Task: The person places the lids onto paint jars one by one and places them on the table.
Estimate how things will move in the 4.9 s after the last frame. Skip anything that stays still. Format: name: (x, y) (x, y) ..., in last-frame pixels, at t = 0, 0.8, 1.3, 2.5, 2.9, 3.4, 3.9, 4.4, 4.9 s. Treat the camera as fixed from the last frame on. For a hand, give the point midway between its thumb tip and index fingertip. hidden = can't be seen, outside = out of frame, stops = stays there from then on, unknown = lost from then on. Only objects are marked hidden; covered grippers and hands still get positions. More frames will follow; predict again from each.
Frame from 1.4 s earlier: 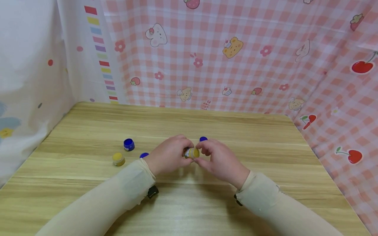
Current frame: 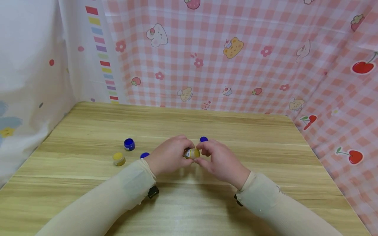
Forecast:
yellow paint jar: (190, 153) (190, 153) (190, 153) (190, 153) (190, 153) (190, 153) (190, 155) (183, 149) (163, 139)
yellow jar lid: (196, 153) (197, 153) (197, 153) (197, 153) (197, 153) (197, 154) (197, 155) (188, 148) (166, 138)
left hand: (193, 156) (193, 155) (194, 155) (193, 156) (193, 156) (193, 156) (193, 157) (186, 151) (167, 141)
right hand: (194, 154) (194, 155) (194, 154) (194, 155) (195, 156) (194, 156) (194, 157) (198, 147) (211, 141)

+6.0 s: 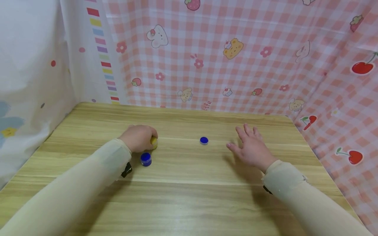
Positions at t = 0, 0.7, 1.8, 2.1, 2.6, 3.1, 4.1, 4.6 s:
left hand: (156, 141) (155, 142) (136, 146) (135, 146) (133, 146) (132, 145) (133, 147) (135, 148)
right hand: (229, 135) (227, 135) (220, 138) (212, 140) (201, 140) stops

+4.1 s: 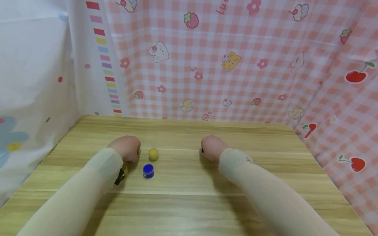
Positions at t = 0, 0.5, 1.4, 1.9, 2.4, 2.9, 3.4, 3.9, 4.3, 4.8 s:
blue paint jar: hidden hidden (133, 147) (141, 141) (159, 142) (171, 146) (175, 149) (177, 151) stops
blue jar lid: (203, 151) (202, 151) (204, 150) (201, 140) (189, 141) (185, 143) (184, 146) (184, 148) (184, 150) (185, 152)
left hand: (135, 157) (137, 158) (137, 150) (147, 143) (163, 145) (174, 149) (178, 151) (181, 153) stops
right hand: (204, 150) (204, 149) (204, 150) (197, 140) (186, 144) (182, 146) (182, 148) (182, 150) (182, 152) (182, 154)

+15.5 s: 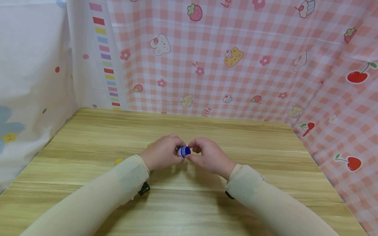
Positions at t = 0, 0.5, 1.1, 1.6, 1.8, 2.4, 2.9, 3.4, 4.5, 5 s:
blue paint jar: (181, 151) (181, 151) (181, 152) (182, 152) (182, 151) (182, 152) (179, 150) (164, 145) (134, 142) (130, 145)
blue jar lid: (188, 151) (188, 151) (187, 152) (188, 151) (188, 151) (188, 151) (184, 149) (168, 144) (135, 139) (130, 142)
left hand: (183, 153) (184, 153) (184, 153) (184, 154) (183, 154) (184, 154) (181, 152) (168, 148) (139, 143) (134, 146)
right hand: (186, 152) (185, 152) (185, 152) (185, 153) (185, 153) (185, 154) (184, 149) (195, 142) (214, 134) (217, 134)

